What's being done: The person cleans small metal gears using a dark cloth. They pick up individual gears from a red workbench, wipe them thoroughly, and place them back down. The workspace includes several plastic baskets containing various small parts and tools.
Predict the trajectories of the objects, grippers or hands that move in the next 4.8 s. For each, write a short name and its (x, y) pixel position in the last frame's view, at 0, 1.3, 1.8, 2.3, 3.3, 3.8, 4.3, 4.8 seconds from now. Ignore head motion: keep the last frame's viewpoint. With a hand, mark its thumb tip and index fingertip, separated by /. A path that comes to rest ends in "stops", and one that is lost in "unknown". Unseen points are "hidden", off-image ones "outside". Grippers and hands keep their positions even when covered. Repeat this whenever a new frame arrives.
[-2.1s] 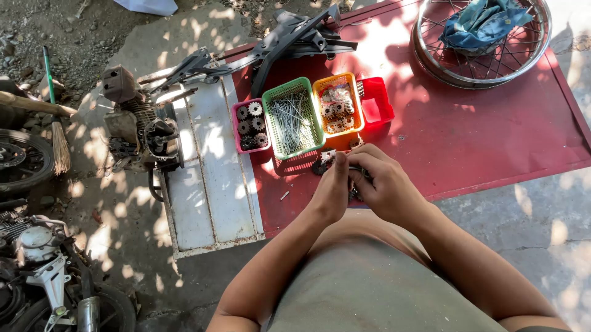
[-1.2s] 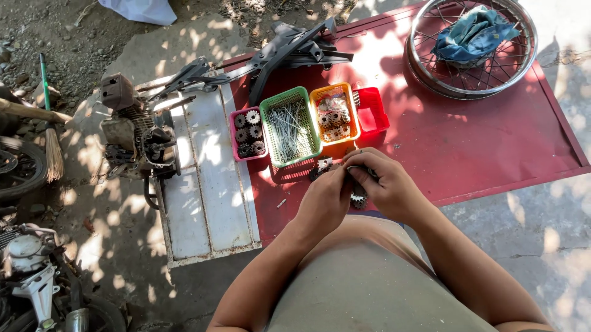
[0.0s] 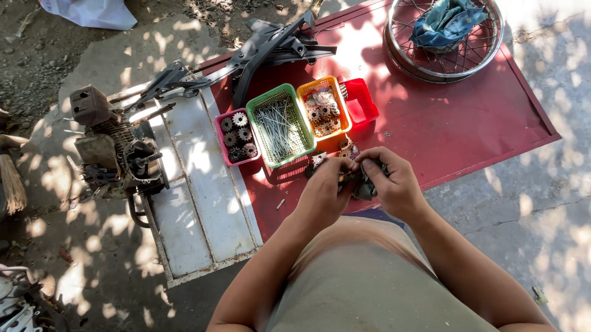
dark grey-green cloth: (368, 183) (379, 175) (371, 180) (381, 176) (381, 170) (373, 175) (374, 170) (371, 175)
small dark metal gear: (348, 173) (353, 181) (353, 184) (356, 178) (364, 166) (360, 172) stops
left hand: (355, 183)/(352, 168) (358, 184)/(357, 174) (353, 186)/(348, 181) (361, 180)/(352, 179) (370, 167)/(367, 161) (362, 173)/(361, 168) (365, 170)/(363, 169) (354, 174)/(357, 172)
right hand: (365, 163)/(354, 161) (369, 168)/(361, 164) (360, 174)/(356, 174) (364, 172)/(358, 167) (371, 149)/(365, 154) (365, 160)/(362, 160) (370, 150)/(368, 150) (362, 164)/(354, 161)

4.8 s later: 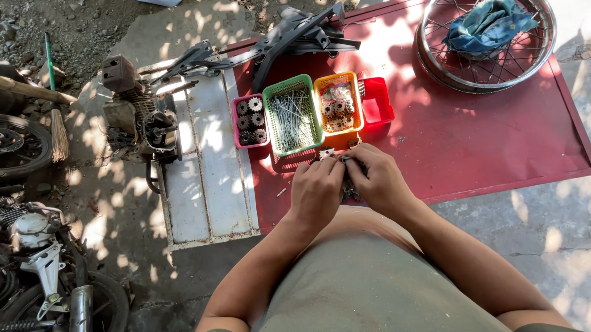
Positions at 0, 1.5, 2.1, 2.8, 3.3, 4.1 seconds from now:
dark grey-green cloth: (354, 173) (356, 184) (353, 180) (361, 180) (365, 185) (371, 182)
small dark metal gear: (343, 166) (342, 179) (336, 176) (343, 178) (341, 180) (348, 174)
left hand: (339, 171)/(342, 169) (341, 180)/(343, 174) (336, 178)/(339, 172) (349, 175)/(350, 170) (353, 177)/(355, 173) (355, 171)/(353, 169)
right hand: (346, 162)/(340, 158) (357, 157)/(353, 156) (342, 167)/(350, 166) (351, 163)/(354, 164) (365, 166)/(356, 162) (355, 169)/(351, 163)

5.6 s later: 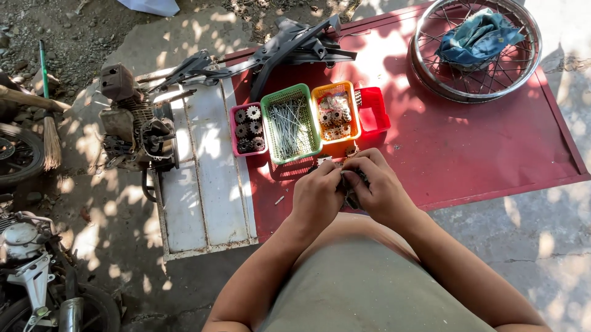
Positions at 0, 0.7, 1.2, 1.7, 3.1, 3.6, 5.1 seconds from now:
dark grey-green cloth: (356, 184) (376, 173) (365, 187) (371, 189) (376, 183) (366, 183) (366, 186)
left hand: (343, 180)/(340, 180) (347, 173)/(351, 166) (350, 177)/(354, 167) (352, 174)/(359, 162) (353, 172)/(353, 166) (352, 175)/(354, 167) (348, 178)/(348, 172)
right hand: (347, 172)/(343, 166) (381, 144)/(375, 142) (358, 172)/(348, 166) (359, 170)/(358, 162) (381, 161)/(373, 156) (359, 158)/(355, 156) (366, 161)/(358, 154)

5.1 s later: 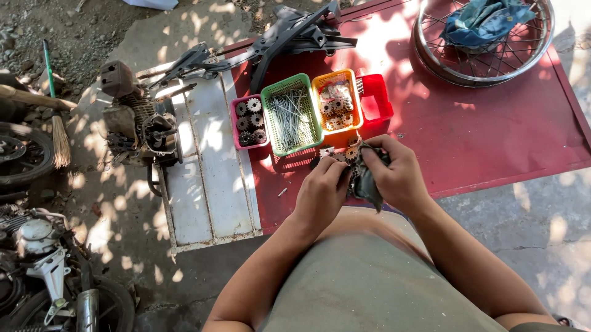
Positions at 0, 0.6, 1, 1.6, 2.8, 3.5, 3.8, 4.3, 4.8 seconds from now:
dark grey-green cloth: (368, 180) (363, 181) (376, 188) (374, 189) (368, 192) (363, 190) (374, 191) (366, 190) (358, 177)
left hand: (349, 172)/(349, 167) (352, 175)/(351, 166) (356, 169)/(360, 162) (354, 171)/(358, 164) (350, 177)/(354, 168) (345, 186)/(344, 178) (350, 179)/(348, 172) (345, 185)/(345, 172) (338, 166)/(343, 166)
right hand: (367, 155)/(358, 147) (357, 158)/(357, 151) (364, 159)/(362, 154) (360, 163)/(358, 157) (358, 163)/(352, 159) (355, 164)/(351, 160) (361, 162)/(357, 158) (357, 160)/(354, 161) (353, 151)/(351, 141)

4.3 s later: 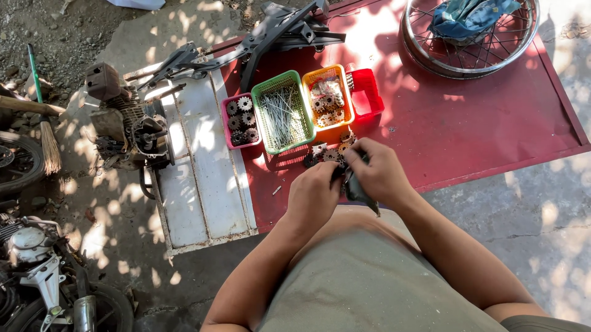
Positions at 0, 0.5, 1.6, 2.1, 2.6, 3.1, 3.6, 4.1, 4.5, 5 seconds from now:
dark grey-green cloth: (358, 185) (350, 172) (369, 178) (368, 106) (348, 98) (352, 99) (362, 162) (366, 167) (368, 166) (383, 143)
small dark metal gear: (338, 172) (333, 160) (367, 151) (367, 87) (352, 73) (357, 74) (357, 74) (357, 74) (357, 74) hidden
left hand: (338, 181)/(338, 168) (330, 161)/(335, 161) (354, 143)/(351, 149) (368, 103)/(367, 106) (357, 108)/(357, 117) (350, 109)/(349, 108) (353, 148)/(349, 149) (347, 153)/(344, 154) (356, 139)/(361, 145) (358, 126)/(367, 119)
right hand: (349, 155)/(346, 156) (345, 147)/(342, 136) (362, 166)/(360, 153) (368, 105)/(368, 108) (352, 85)/(353, 80) (359, 86)/(360, 80) (362, 150)/(366, 149) (361, 156)/(367, 155) (360, 157)/(358, 149) (385, 123)/(393, 116)

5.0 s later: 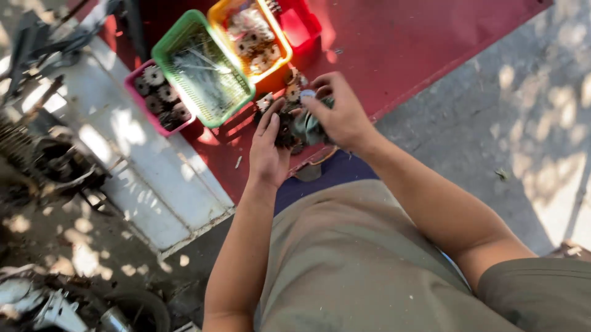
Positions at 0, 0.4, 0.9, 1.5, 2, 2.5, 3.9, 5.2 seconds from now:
dark grey-green cloth: (312, 125) (258, 140) (231, 146) (198, 146) (119, 160) (49, 303) outside outside
dark metal sprocket gear: (286, 131) (260, 159) hidden hidden (139, 180) (50, 270) (68, 327) outside
left hand: (274, 115)/(281, 99) (234, 141)/(244, 114) (191, 125)/(214, 104) (151, 128)/(171, 94) (75, 165)/(80, 124) (23, 297)/(12, 252) outside/(33, 311) outside/(29, 320)
right hand: (304, 101)/(311, 84) (275, 135)/(250, 121) (252, 167)/(233, 158) (209, 152)/(179, 143) (139, 167)/(111, 160) (46, 293)/(9, 315) outside (103, 329)/outside

